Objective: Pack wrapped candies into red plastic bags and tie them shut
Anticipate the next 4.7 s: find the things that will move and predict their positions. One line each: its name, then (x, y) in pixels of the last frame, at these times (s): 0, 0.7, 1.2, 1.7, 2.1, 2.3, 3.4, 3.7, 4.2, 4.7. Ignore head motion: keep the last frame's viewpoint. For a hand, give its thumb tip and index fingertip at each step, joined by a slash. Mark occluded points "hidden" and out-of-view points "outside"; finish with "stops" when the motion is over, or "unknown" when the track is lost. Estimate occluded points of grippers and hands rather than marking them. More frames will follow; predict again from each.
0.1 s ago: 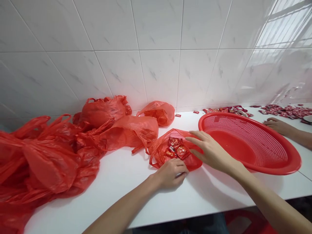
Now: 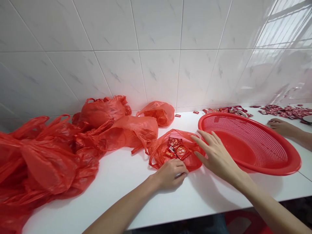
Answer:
red plastic bag: (175, 150) (177, 150) (177, 153) (174, 144) (179, 145) (180, 143) (174, 152) (173, 148) stops
red plastic colander basket: (248, 142) (264, 139) (253, 139) stops
handful of red wrapped candies: (176, 149) (176, 149) (176, 149) (174, 144) hidden hidden (172, 150) (172, 149) (170, 152) (170, 152)
red and gold candy packet: (182, 151) (182, 151) (182, 151) (179, 148) hidden hidden (176, 154) (175, 155) (176, 143) (176, 145)
left hand: (185, 173)/(189, 179) (184, 171)/(188, 176) (163, 154)/(165, 148) (152, 147)/(156, 137) (145, 132)/(143, 128) (141, 132)/(139, 128) (167, 159)/(167, 146) (171, 150)/(171, 150) (171, 142)/(171, 142) (171, 141)/(171, 148)
right hand: (198, 148)/(191, 138) (251, 153)/(249, 158) (187, 155)/(182, 142) (193, 139)/(192, 124) (207, 127)/(204, 124) (212, 125)/(211, 121) (183, 155)/(180, 139) (177, 159)/(170, 147) (180, 147)/(176, 147) (182, 146)/(175, 145)

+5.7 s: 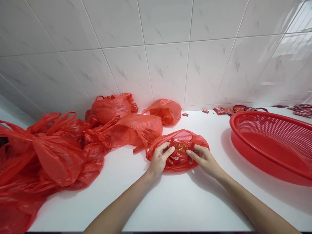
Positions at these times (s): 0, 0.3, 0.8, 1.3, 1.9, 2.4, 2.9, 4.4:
handful of red wrapped candies: (173, 158) (173, 158) (172, 153) (173, 150) (172, 151) (170, 154) (173, 155) (173, 156)
red and gold candy packet: (181, 149) (186, 143) (188, 141) (187, 144) (188, 142) (188, 142) (188, 143) (185, 143)
left hand: (176, 146)/(177, 149) (168, 144)/(170, 141) (168, 150)/(170, 142) (177, 153)/(171, 140) (172, 153)/(172, 141) (171, 162)/(173, 146) (171, 157)/(176, 153) (172, 151)/(174, 144)
right hand: (187, 149)/(185, 154) (190, 145)/(190, 152) (192, 142)/(190, 145) (190, 144)/(188, 146) (196, 143)/(189, 141) (194, 145)/(188, 140) (193, 146)/(189, 141) (190, 146)/(186, 144)

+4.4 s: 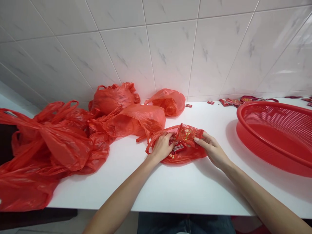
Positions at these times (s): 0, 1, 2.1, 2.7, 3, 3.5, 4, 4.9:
red plastic bag: (177, 146) (179, 144) (184, 143) (182, 144) (184, 145) (190, 146) (190, 144) (186, 144)
red plastic colander basket: (280, 137) (280, 137) (280, 137) (280, 137) (280, 137) (263, 127) (261, 124) (308, 125)
handful of red wrapped candies: (176, 146) (177, 147) (177, 141) (177, 145) (179, 148) (183, 149) (184, 146) (183, 142)
left hand: (174, 141)/(177, 135) (170, 139)/(173, 136) (158, 142)/(160, 139) (156, 133)/(159, 124) (167, 126)/(170, 122) (182, 126)/(186, 124) (179, 121)/(182, 119) (171, 118)/(177, 117)
right hand: (193, 137)/(189, 134) (188, 150)/(185, 139) (228, 119)/(228, 118) (219, 122)/(220, 115) (232, 123)/(236, 117) (241, 140)/(234, 136) (240, 138)/(233, 135) (212, 137)/(209, 121)

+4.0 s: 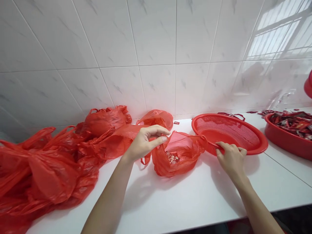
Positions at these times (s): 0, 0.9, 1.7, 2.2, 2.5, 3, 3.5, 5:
red plastic bag: (176, 155) (175, 157) (176, 162) (167, 159) (172, 148) (175, 148) (173, 161) (175, 175)
red plastic colander basket: (229, 135) (230, 134) (230, 134) (230, 134) (230, 134) (230, 134) (230, 134) (195, 129)
left hand: (167, 138)/(170, 136) (162, 135)/(166, 134) (173, 135)/(174, 127) (167, 129)/(170, 128) (161, 131)/(163, 122) (148, 131)/(149, 127) (178, 142)/(178, 133) (171, 141)/(180, 143)
right hand: (218, 148)/(214, 146) (197, 150)/(193, 135) (174, 139)/(172, 126) (162, 158)/(163, 131) (185, 130)/(182, 131) (196, 126)/(194, 127) (173, 153)/(171, 151) (187, 144)/(184, 147)

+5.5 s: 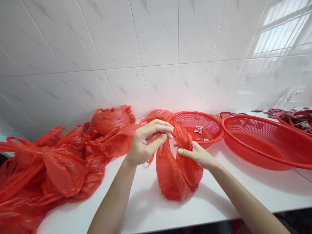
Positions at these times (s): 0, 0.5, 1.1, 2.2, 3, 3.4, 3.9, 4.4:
red plastic bag: (178, 170) (177, 158) (170, 170) (188, 170) (182, 164) (162, 153) (176, 164) (158, 138)
left hand: (167, 135)/(175, 134) (160, 137)/(170, 134) (167, 134)/(169, 122) (191, 154)/(192, 138) (179, 132)/(179, 135) (158, 123)/(155, 127) (196, 161)/(192, 133) (156, 125)/(156, 122)
right hand: (179, 147)/(174, 144) (171, 148)/(167, 144) (166, 134)/(170, 147) (193, 144)/(187, 145) (189, 151)/(183, 144) (179, 158)/(171, 156) (185, 150)/(179, 153) (192, 148)/(191, 135)

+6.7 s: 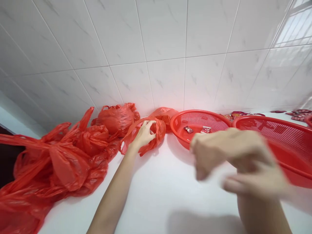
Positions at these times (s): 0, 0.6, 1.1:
red plastic bag: (145, 135) (142, 138) (146, 144)
left hand: (154, 134)/(157, 124) (153, 135)/(155, 130) (151, 130)/(149, 132)
right hand: (192, 161)/(183, 163) (165, 155)/(162, 137) (163, 150)/(163, 130)

